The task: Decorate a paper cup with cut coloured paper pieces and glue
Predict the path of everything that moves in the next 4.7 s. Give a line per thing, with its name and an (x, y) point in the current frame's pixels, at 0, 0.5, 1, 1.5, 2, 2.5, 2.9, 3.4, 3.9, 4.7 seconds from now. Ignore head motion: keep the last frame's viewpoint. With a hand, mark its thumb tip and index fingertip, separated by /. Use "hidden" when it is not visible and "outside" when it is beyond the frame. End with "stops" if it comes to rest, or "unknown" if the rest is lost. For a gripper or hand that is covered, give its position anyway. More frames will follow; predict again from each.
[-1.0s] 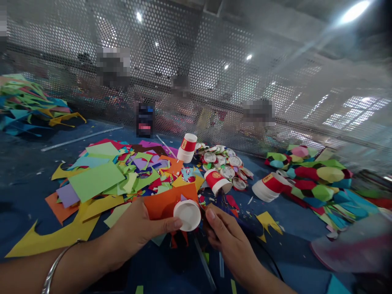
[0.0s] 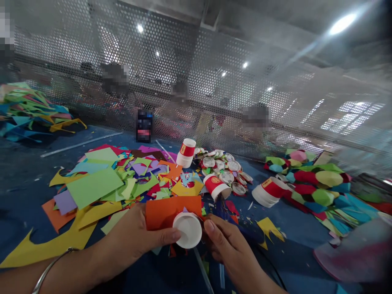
cut white paper cup base: (187, 230) (189, 234) (190, 234) (187, 235) (188, 237) (186, 236) (187, 234) (188, 235) (187, 237) (180, 221)
orange paper sheet: (172, 211) (171, 215) (171, 216) (174, 212) (174, 213) (174, 210) (177, 207) (179, 209) (182, 209) (175, 196)
left hand: (186, 233)/(184, 220) (187, 240)/(178, 241) (186, 240)/(183, 235) (179, 235)/(174, 231) (182, 237)/(177, 230) (180, 238)/(171, 232) (177, 241)/(178, 222) (177, 247)/(175, 232) (181, 245)/(184, 226) (177, 225)/(177, 215)

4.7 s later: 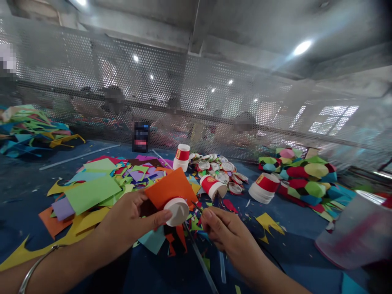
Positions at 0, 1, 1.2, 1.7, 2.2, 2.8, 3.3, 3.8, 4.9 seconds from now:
cut white paper cup base: (176, 212) (182, 232) (184, 233) (181, 228) stops
orange paper sheet: (170, 189) (180, 201) (181, 200) (186, 198) (189, 199) (191, 201) (191, 202) (192, 203) (195, 205)
left hand: (173, 213)/(173, 207) (181, 223)/(176, 196) (181, 226)/(179, 199) (175, 230)/(170, 217) (175, 231)/(169, 221) (176, 228)/(173, 218) (176, 222)/(172, 194) (176, 219)/(172, 193) (175, 232)/(169, 217)
right hand: (202, 208)/(207, 232) (196, 214)/(204, 239) (197, 214)/(204, 239) (198, 214)/(207, 236) (198, 216)/(207, 237) (197, 216)/(208, 240) stops

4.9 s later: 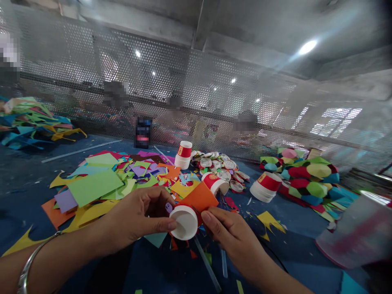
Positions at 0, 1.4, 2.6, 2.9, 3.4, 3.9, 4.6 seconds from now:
cut white paper cup base: (183, 223) (179, 229) (173, 232) (175, 214) (179, 224) (178, 206) (180, 202)
orange paper sheet: (200, 199) (201, 207) (163, 250) (175, 242) stops
small dark thread snips: hidden hidden (197, 215) (205, 211) (208, 215) (208, 212) (209, 211)
left hand: (179, 226)/(173, 212) (180, 221)/(177, 210) (179, 217)/(175, 188) (174, 203)/(169, 180) (182, 212)/(175, 191) (177, 198)/(169, 186) (176, 197)/(168, 184)
right hand: (201, 211)/(214, 235) (200, 216)/(212, 239) (199, 214)/(211, 236) (206, 206)/(210, 225) (195, 216)/(200, 225) (195, 214)/(198, 222) (196, 213)/(201, 222)

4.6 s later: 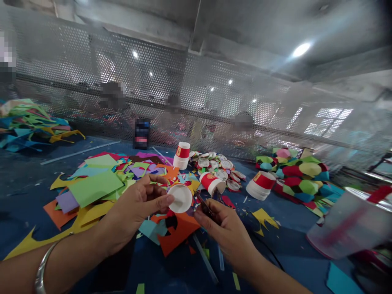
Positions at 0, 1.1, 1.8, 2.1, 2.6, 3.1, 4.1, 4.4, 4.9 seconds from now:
cut white paper cup base: (180, 198) (172, 238) (174, 226) stops
orange paper sheet: (178, 232) (178, 232) (178, 232) (178, 232) (190, 209) (179, 192) (174, 208) stops
small dark thread snips: (207, 208) (207, 214) (209, 214) (205, 227) (208, 227) (231, 242) (258, 222) (260, 227) (256, 224)
dark blue glue gun: hidden hidden (227, 189) (227, 189) (227, 189) (227, 189) (243, 206) (244, 212) (243, 213)
single red and white paper cup: (213, 184) (213, 184) (213, 184) (213, 184) (213, 184) (213, 184) (213, 184) (213, 184) (222, 183)
left hand: (176, 196)/(167, 184) (174, 257)/(179, 208) (173, 213)/(174, 204) (176, 214)/(173, 210) (174, 210)/(178, 203) (170, 190)/(168, 185) (161, 192)/(166, 185) (200, 184)/(194, 172) (225, 184)/(224, 178)
right hand: (195, 210)/(199, 219) (198, 214)/(202, 220) (205, 217)/(208, 221) (205, 232)/(209, 234) (211, 234)/(214, 236) (240, 248)/(239, 249) (257, 223)/(256, 221) (264, 230)/(253, 221) (265, 226)/(252, 219)

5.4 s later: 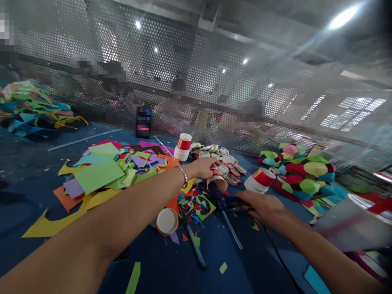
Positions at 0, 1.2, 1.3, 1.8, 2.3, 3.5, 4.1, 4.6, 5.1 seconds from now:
cut white paper cup base: (167, 221) (167, 221) (163, 217) (168, 213) (173, 205) (158, 237) stops
orange paper sheet: (173, 203) (173, 203) (173, 203) (173, 203) (173, 203) (164, 202) (163, 179) (144, 162) (127, 165)
small dark thread snips: (241, 207) (208, 219) (207, 219) hidden hidden hidden hidden hidden hidden
left hand: (220, 174)/(220, 168) (160, 207)/(156, 211) (160, 207)/(156, 211) (167, 206)/(165, 208) (171, 203)/(170, 200) (155, 196)/(155, 189) (152, 174)/(149, 168) (139, 168)/(140, 164) unknown
right hand: (250, 207)/(237, 200) (208, 222)/(206, 216) (205, 221)/(207, 216) (177, 216)/(181, 222) (183, 205)/(183, 211) (188, 217)/(193, 224) (189, 220)/(193, 226) (191, 222)/(195, 230) (193, 224)/(197, 232)

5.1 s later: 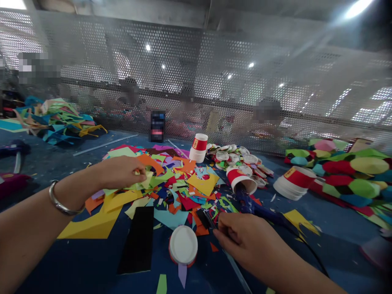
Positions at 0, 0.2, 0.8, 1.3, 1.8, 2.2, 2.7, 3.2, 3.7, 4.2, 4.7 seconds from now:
cut white paper cup base: (183, 246) (183, 246) (183, 246) (183, 246) (183, 246) (183, 246) (183, 246) (183, 245) (193, 242) (196, 253) (194, 263)
black paper strip: (138, 239) (138, 239) (138, 239) (136, 235) (123, 207) stops
right hand: (221, 232)/(229, 241) (220, 230)/(229, 241) (227, 204)/(239, 220) (227, 213)/(237, 222) (226, 214)/(236, 226) (235, 198)/(242, 205) (266, 218)/(258, 206) (267, 216)/(252, 197) (267, 215)/(252, 198) (267, 214)/(253, 198) (268, 210)/(259, 198)

